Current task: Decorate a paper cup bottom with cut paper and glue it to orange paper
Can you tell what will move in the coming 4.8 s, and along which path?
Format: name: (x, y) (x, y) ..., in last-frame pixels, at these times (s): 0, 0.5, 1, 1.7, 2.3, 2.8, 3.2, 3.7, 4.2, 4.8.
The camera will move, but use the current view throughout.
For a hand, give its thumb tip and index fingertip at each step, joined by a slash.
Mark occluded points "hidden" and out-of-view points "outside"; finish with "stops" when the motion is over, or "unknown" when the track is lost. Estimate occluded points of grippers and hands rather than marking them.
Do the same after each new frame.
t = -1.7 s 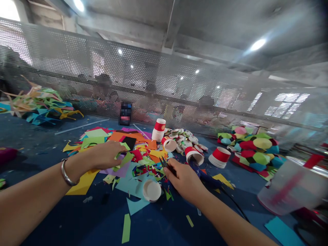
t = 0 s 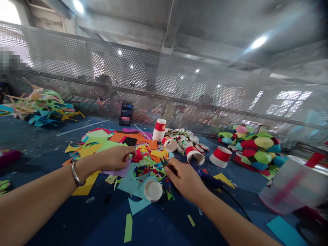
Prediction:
small dark scissors: (167, 165) (167, 165) (166, 165) (167, 161) (173, 156) (170, 154) (167, 156) stops
purple paper sheet: (120, 170) (124, 168) (121, 168) (134, 140) (155, 159) (146, 153) (146, 157) (145, 158) stops
left hand: (124, 164)/(133, 159) (121, 181)/(131, 159) (117, 177)/(123, 167) (134, 138)/(138, 134) (148, 159)/(148, 159) (144, 154)/(143, 155) (146, 158)/(143, 161) stops
right hand: (167, 168)/(173, 173) (167, 168)/(172, 173) (166, 169)/(171, 174) (167, 166)/(173, 171) (171, 159)/(173, 167) (171, 156)/(170, 164) (167, 159)/(166, 165) (167, 160)/(167, 167) (165, 161)/(168, 169) (164, 162)/(169, 170)

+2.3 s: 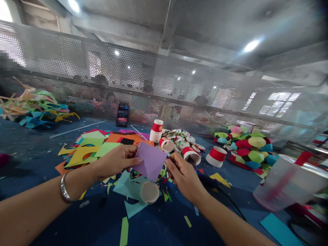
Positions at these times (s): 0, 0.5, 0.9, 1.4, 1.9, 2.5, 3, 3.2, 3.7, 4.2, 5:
small dark scissors: (170, 157) (167, 155) (164, 157) (164, 157) (163, 158) (163, 159) (163, 158) (163, 159) (162, 159) (162, 160) (160, 164)
purple paper sheet: (150, 161) (146, 155) (147, 160) (147, 161) (146, 159) (147, 160) (147, 160) (147, 160) (147, 161) (146, 163) (147, 172)
left hand: (145, 161)/(145, 160) (141, 156)/(140, 157) (143, 159)/(140, 162) (145, 158)/(139, 162) (143, 157)/(138, 161) (143, 157)/(139, 161) (144, 157)/(139, 161) (144, 157)/(138, 162) (144, 157)/(139, 165) (145, 158)/(139, 165) (148, 165)/(137, 171)
right hand: (167, 160)/(170, 168) (168, 157)/(167, 165) (164, 161)/(163, 166) (164, 161)/(164, 168) (162, 163)/(164, 170) (161, 163)/(165, 171) (163, 162)/(165, 169) (162, 162)/(165, 170) (161, 163)/(166, 172) (161, 163)/(167, 174) (159, 166)/(166, 176)

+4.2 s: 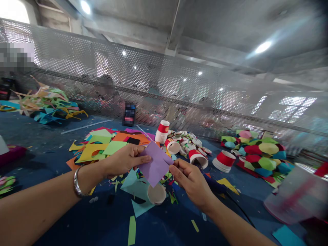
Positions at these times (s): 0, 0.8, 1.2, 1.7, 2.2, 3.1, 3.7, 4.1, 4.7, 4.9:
small dark scissors: (171, 162) (169, 165) (167, 167) (167, 168) (166, 168) (166, 164) (166, 165) (166, 166) (165, 167) (164, 168)
purple paper sheet: (155, 163) (156, 173) (157, 176) (157, 180) (158, 181) (156, 175) (157, 177) (157, 180) (159, 182) (158, 184)
left hand: (154, 159)/(147, 165) (157, 166)/(146, 171) (158, 169)/(150, 175) (159, 173)/(151, 178) (160, 174)/(153, 178) (160, 161)/(160, 167) (161, 163)/(161, 171) (162, 165)/(161, 174) (163, 167)/(161, 175) (163, 169)/(161, 177)
right hand: (170, 165)/(176, 176) (169, 167)/(175, 178) (166, 169)/(168, 172) (166, 171)/(165, 172) (166, 171)/(166, 174) (167, 165)/(164, 173) (166, 163)/(164, 170) (166, 165)/(166, 175) stops

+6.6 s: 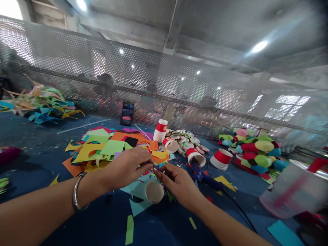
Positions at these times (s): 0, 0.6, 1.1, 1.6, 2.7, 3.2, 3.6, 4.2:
small dark scissors: (161, 170) (171, 156) (168, 162) (171, 159) (165, 161) (165, 162) (166, 164) (169, 163)
narrow purple paper strip: (155, 166) (160, 165) (159, 169) (151, 159) stops
left hand: (154, 165)/(152, 168) (157, 168)/(153, 169) (161, 174)/(159, 176) (160, 163)/(158, 166) (160, 162)/(159, 164) (161, 163)/(160, 165) (160, 163)/(156, 163) (160, 161)/(157, 163)
right hand: (156, 173)/(158, 179) (169, 159)/(168, 160) (163, 166)/(166, 173) (165, 163)/(168, 170) (167, 160)/(171, 177) (167, 161)/(171, 176) (166, 162)/(167, 177) (163, 165)/(165, 171)

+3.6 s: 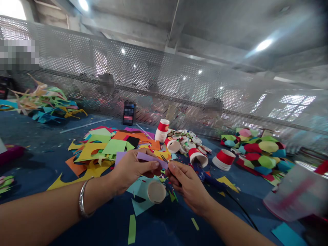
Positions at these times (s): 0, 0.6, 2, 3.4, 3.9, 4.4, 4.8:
narrow purple paper strip: (153, 160) (154, 161) (152, 162) (155, 161) (160, 167) (158, 157) (160, 162)
left hand: (162, 163)/(158, 163) (163, 161)/(159, 163) (159, 165)/(156, 162) (158, 163)/(156, 158) (159, 171)/(158, 166) (157, 157)/(153, 155) (161, 163)/(155, 160)

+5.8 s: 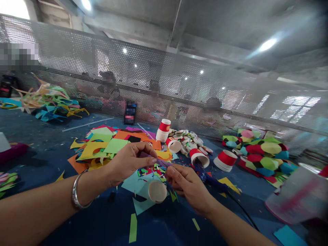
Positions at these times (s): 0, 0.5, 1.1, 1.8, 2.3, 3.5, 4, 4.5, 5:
small dark scissors: (168, 167) (167, 169) (163, 173) (161, 173) (170, 165) (165, 165) (166, 169) (168, 171) (169, 172)
narrow purple paper strip: (161, 162) (158, 161) (155, 159) (155, 160) (150, 153) (155, 152) (157, 157) stops
left hand: (159, 161)/(156, 158) (158, 158)/(154, 156) (157, 158)/(154, 151) (159, 160)/(155, 155) (153, 152)/(150, 148) (161, 162)/(157, 159) (165, 169)/(161, 163) (164, 170)/(161, 166) (165, 170)/(163, 166)
right hand: (168, 166)/(170, 181) (166, 168)/(171, 184) (163, 173)/(169, 188) (161, 175)/(169, 188) (168, 165)/(172, 178) (166, 167)/(169, 178) (163, 172)/(165, 179) (163, 173)/(168, 181) (164, 173)/(169, 182)

